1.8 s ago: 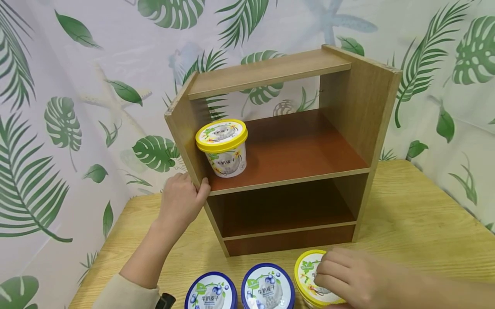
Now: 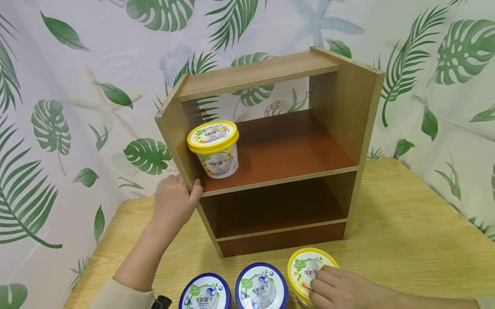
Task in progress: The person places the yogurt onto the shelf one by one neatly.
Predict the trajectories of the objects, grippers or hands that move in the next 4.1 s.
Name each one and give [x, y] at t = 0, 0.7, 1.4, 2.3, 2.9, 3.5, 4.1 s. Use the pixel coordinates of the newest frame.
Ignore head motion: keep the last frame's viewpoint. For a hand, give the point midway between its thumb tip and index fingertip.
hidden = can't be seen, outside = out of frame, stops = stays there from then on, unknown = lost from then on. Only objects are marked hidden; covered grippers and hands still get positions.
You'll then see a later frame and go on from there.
yogurt tub with yellow lid: [312, 279] [310, 275] [309, 262] [314, 232] [313, 217] [312, 197] [320, 167]
right hand: [315, 288] [318, 285] [321, 267] [328, 247] [331, 235] [334, 213] [343, 184]

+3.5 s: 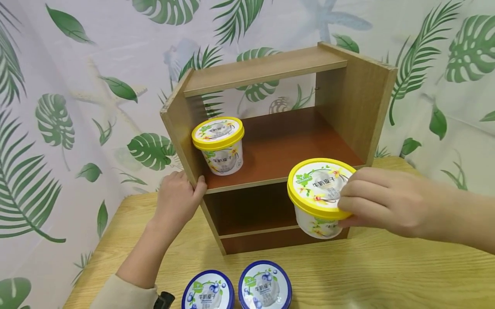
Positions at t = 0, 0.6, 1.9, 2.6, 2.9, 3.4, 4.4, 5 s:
yogurt tub with yellow lid: [322, 197] [327, 166] [316, 140] [315, 132] stops
right hand: [342, 213] [350, 184] [330, 146] [326, 137] [324, 134] [322, 140] [298, 187] [286, 229]

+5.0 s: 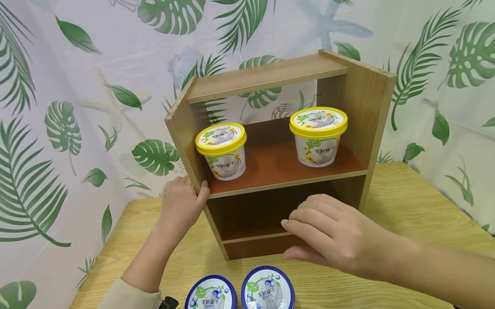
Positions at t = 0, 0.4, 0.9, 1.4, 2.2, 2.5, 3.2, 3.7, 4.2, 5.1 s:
yogurt tub with blue lid: [268, 293] [268, 293] [268, 293] [268, 293] [268, 293] [267, 293] [266, 293] [266, 293] [266, 293] [257, 276]
right hand: [288, 233] [285, 259] [283, 282] [285, 289] [287, 297] [285, 302] [286, 301] [287, 300] [287, 301] [277, 283]

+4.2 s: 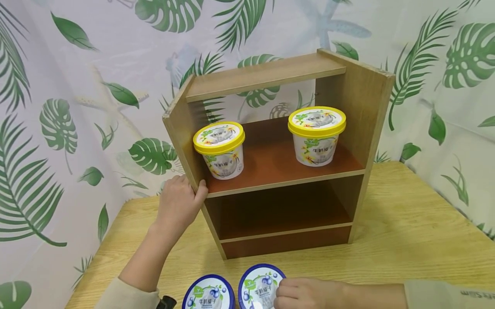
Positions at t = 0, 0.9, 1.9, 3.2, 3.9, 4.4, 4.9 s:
yogurt tub with blue lid: [264, 292] [255, 275] [248, 246] [243, 230] [240, 223] [237, 220] [236, 215]
right hand: [285, 300] [275, 282] [265, 257] [256, 235] [254, 226] [249, 225] [246, 218]

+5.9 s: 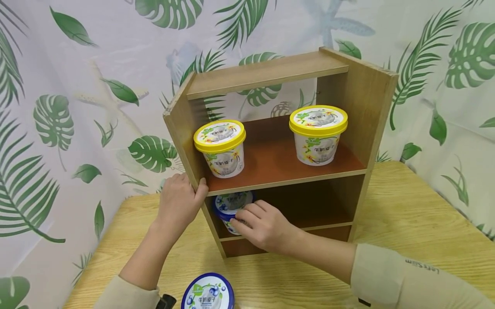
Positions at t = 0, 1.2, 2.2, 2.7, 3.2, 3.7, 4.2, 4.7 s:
right hand: [242, 216] [245, 270] [240, 307] [236, 308] [236, 308] outside [232, 308] [237, 308]

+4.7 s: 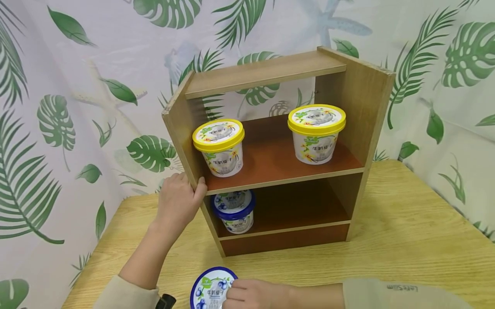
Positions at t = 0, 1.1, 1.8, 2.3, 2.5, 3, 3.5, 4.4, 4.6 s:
yogurt tub with blue lid: [216, 294] [231, 286] [245, 279] [251, 273] [256, 270] [269, 262] [276, 258] [293, 258] [298, 258]
right hand: [236, 306] [249, 297] [260, 288] [266, 280] [270, 277] [282, 269] [290, 263] [313, 259] [318, 259]

